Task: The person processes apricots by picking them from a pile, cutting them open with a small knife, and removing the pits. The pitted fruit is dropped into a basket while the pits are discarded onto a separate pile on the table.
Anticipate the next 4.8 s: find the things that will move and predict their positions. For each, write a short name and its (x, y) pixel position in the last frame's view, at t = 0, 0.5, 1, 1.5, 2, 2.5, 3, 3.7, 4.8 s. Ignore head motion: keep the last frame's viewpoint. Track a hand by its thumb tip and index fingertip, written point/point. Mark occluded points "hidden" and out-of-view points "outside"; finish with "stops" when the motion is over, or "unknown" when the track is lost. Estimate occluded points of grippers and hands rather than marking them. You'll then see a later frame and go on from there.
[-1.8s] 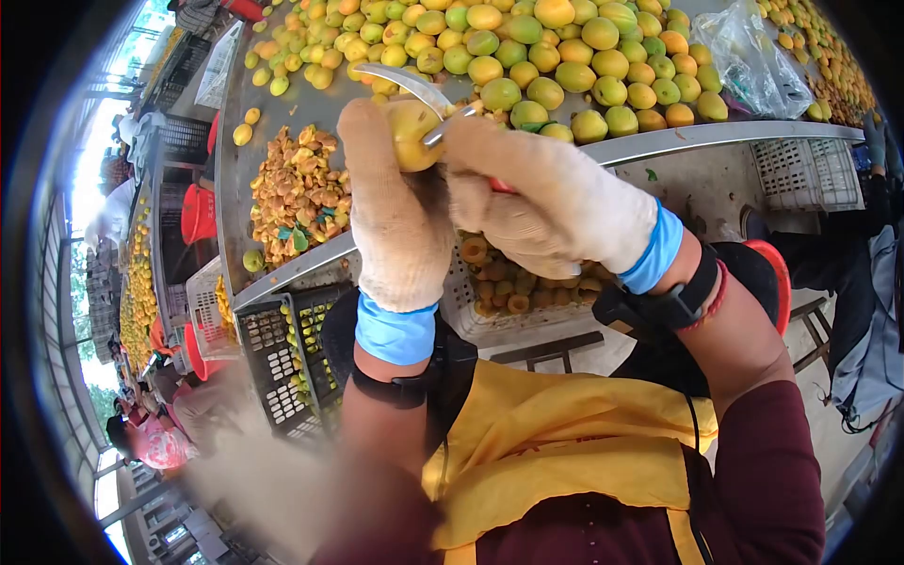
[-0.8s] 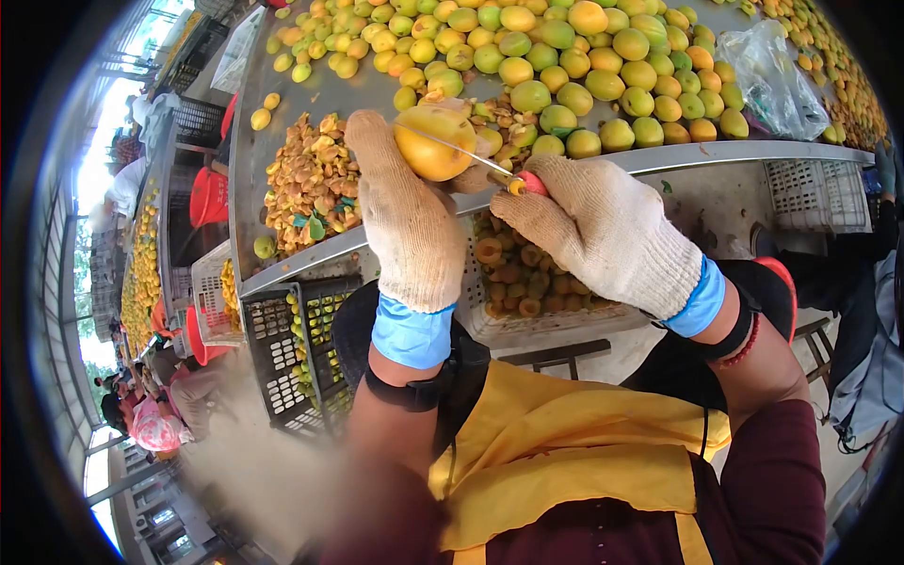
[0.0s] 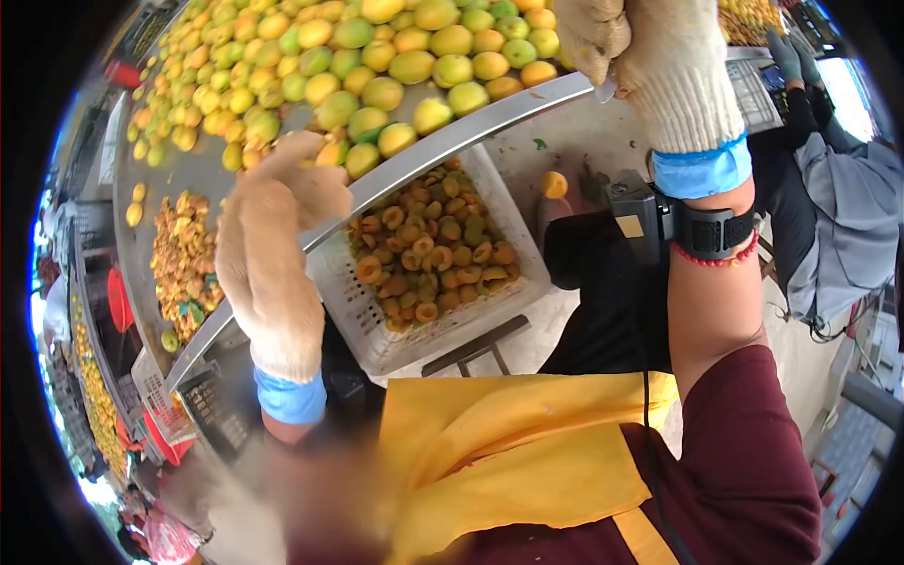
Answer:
red-handled curved knife: (607, 85) (668, 124) (701, 139) (778, 168) (798, 194) outside outside outside (652, 527)
green-yellow apricot: hidden hidden hidden hidden outside outside outside (314, 551) hidden
left hand: (267, 187)/(306, 152) (483, 197)/(477, 188) (493, 106)/(502, 106) outside outside outside/(344, 530) outside (325, 552)/(284, 542) (627, 549)/(604, 474)
right hand: outside (657, 113)/(641, 119) (703, 119)/(682, 119) (778, 163)/(757, 160) (801, 204)/(760, 211) outside outside outside (653, 549)/(581, 544)

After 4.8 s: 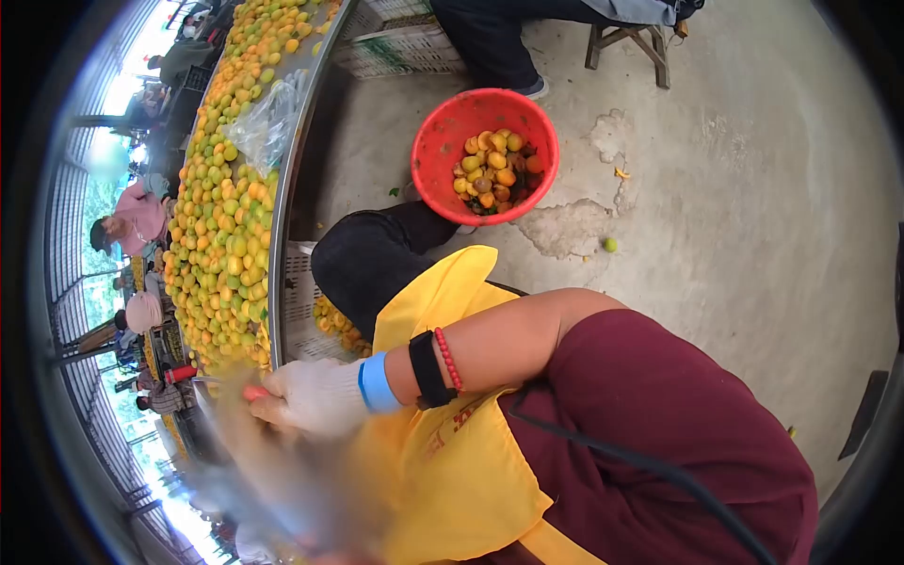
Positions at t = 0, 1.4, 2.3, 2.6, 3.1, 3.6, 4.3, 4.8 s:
red-handled curved knife: (251, 393) (266, 414) (270, 422) (271, 423) (262, 428) (253, 426) (270, 420) (266, 415)
left hand: (236, 400)/(241, 375) (229, 449)/(224, 395) (243, 455)/(236, 410) (235, 458)/(242, 406) (228, 450)/(226, 406) (233, 440)/(216, 410) (245, 439)/(228, 408) (246, 436)/(236, 406)
right hand: (258, 408)/(288, 426) (267, 421)/(293, 425) (269, 428)/(295, 431) (267, 431)/(300, 434) (260, 434)/(297, 445) (256, 442)/(270, 431) (271, 441)/(288, 427) (266, 436)/(287, 423)

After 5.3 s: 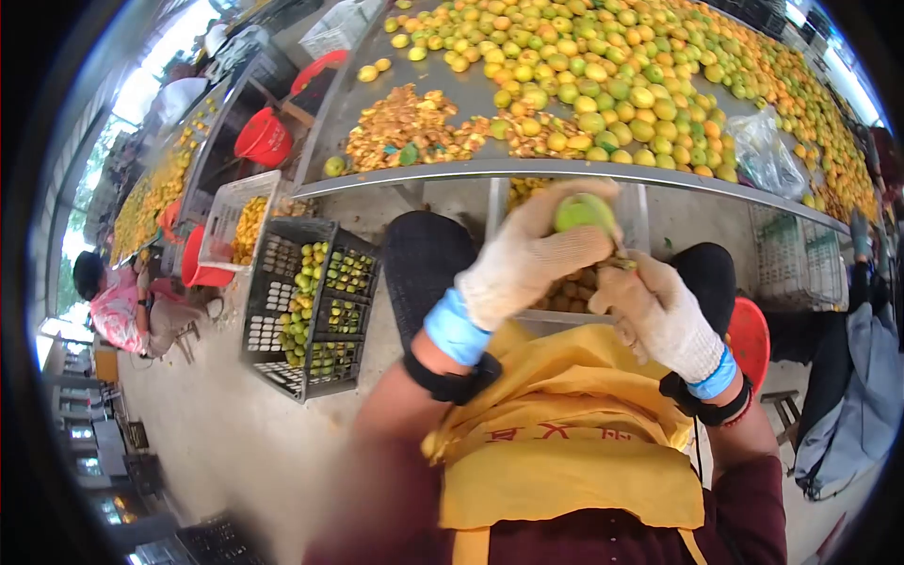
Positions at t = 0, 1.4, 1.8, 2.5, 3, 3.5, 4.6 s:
red-handled curved knife: (621, 257) (618, 267) (607, 259) (633, 232) (617, 183) (597, 116) (654, 101)
green-yellow apricot: (585, 222) (590, 223) (592, 216) (611, 191) (605, 155) (586, 92) (555, 87)
left hand: (594, 226)/(608, 192) (559, 185)/(623, 203) (565, 191)/(619, 206) (614, 182)/(631, 174) (587, 131)/(624, 156) (580, 77)/(598, 97) (575, 84)/(567, 78)
right hand: (609, 276)/(594, 284) (599, 267)/(589, 315) (590, 278)/(580, 297) (624, 239)/(607, 282) (606, 187)/(600, 217) (584, 118)/(584, 136) (640, 105)/(627, 125)

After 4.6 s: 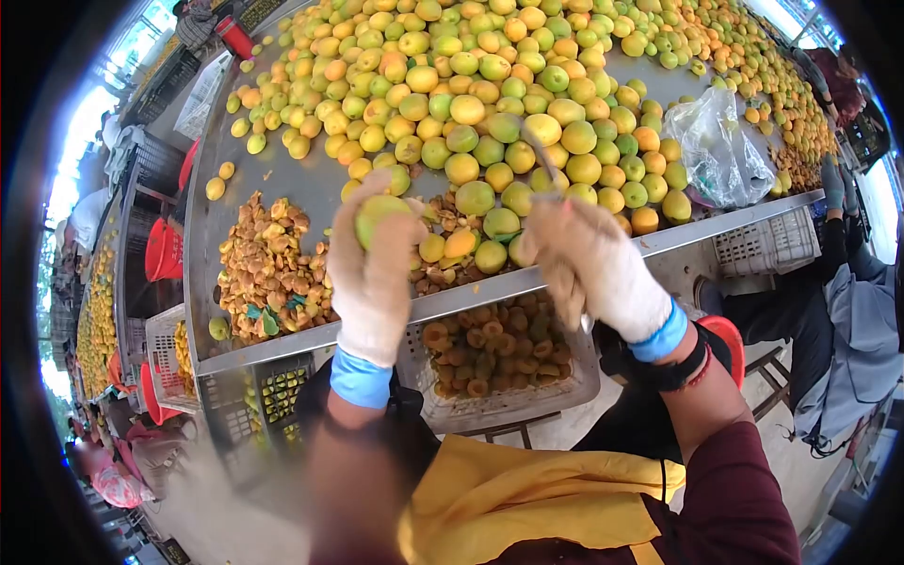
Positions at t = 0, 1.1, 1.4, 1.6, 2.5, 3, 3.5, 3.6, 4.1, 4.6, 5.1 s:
red-handled curved knife: (558, 195) (511, 198) (508, 195) (504, 192) (487, 263) (484, 275) (498, 295) (494, 305) (475, 289) (498, 282) (487, 287)
green-yellow apricot: (384, 225) (482, 272) (470, 252) (477, 250) (423, 224) (436, 233) (429, 259) (416, 267) (422, 259) (428, 255) (438, 256)
left hand: (409, 216)/(405, 184) (547, 302)/(494, 214) (502, 260)/(474, 209) (477, 244)/(470, 201) (427, 248)/(415, 178) (446, 249)/(421, 193) (420, 262)/(443, 204) (424, 279)/(422, 201) (439, 278)/(453, 218) (447, 273)/(441, 199) (424, 245)/(455, 215)
right hand: (532, 225)/(517, 248) (493, 256)/(480, 222) (492, 248)/(480, 239) (478, 226)/(472, 220) (474, 287)/(467, 308) (468, 290)/(468, 317) (484, 314)/(480, 343) (479, 319)/(479, 350) (458, 306)/(469, 346) (475, 310)/(474, 277) (464, 304)/(463, 263)

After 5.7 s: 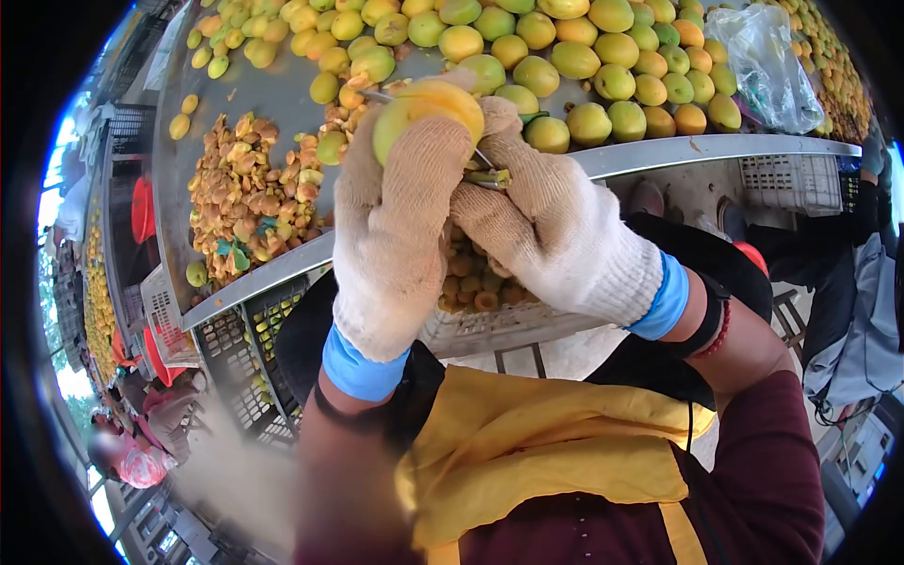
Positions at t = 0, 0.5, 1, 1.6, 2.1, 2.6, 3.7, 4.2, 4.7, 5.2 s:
red-handled curved knife: (494, 174) (490, 159) (546, 80) (555, 61) (478, 77) (590, 87) (483, 132) (486, 71) (456, 81) (475, 53)
green-yellow apricot: (428, 124) (436, 133) (455, 142) (412, 177) (417, 172) (469, 178) (493, 171) (480, 134) (461, 129) (467, 122)
left hand: (417, 105)/(467, 87) (409, 100)/(463, 80) (435, 143)/(505, 80) (363, 110)/(451, 96) (292, 106)/(410, 70) (414, 92)/(493, 86) (452, 77)/(451, 57) (479, 93)/(468, 51) (475, 123)/(453, 66) (482, 103)/(467, 59)
right hand: (452, 201)/(468, 181) (465, 176)/(475, 108) (496, 110)/(488, 112) (522, 77)/(525, 99) (502, 119)/(455, 119) unknown

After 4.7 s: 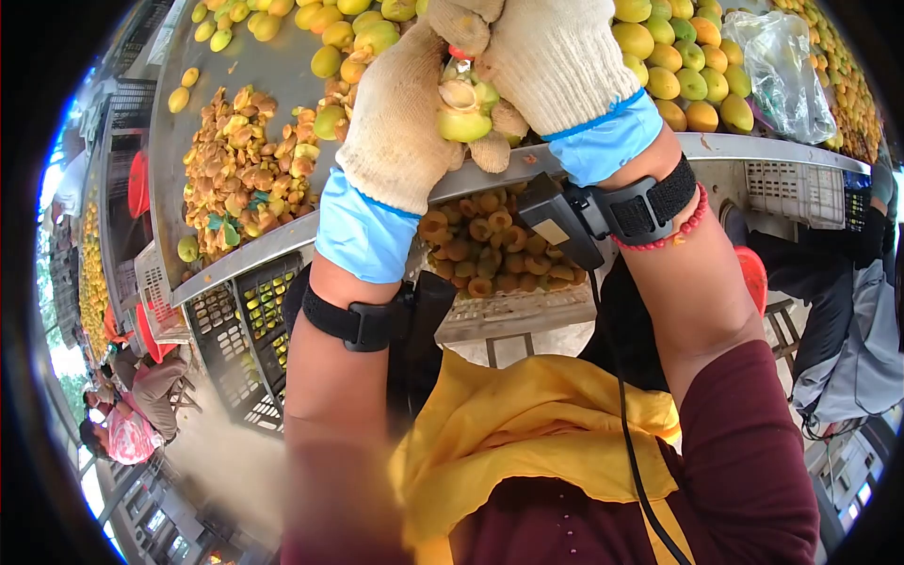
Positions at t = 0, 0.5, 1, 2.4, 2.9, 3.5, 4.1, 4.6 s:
red-handled curved knife: (462, 51) (484, 27) (529, 26) (455, 11) (663, 21) (714, 44) (669, 19) outside
green-yellow apricot: (465, 109) (472, 102) (431, 82) (325, 157) (287, 94) stops
apricot half with pit: hidden hidden hidden hidden (433, 75) (499, 85) (549, 100) (550, 107)
left hand: (479, 102)/(460, 41) (489, 80)/(475, 35) outside/(449, 14) (187, 116)/(326, 71) (388, 69)/(371, 65) (534, 122)/(505, 29) (572, 138)/(540, 19) (568, 129)/(530, 25)

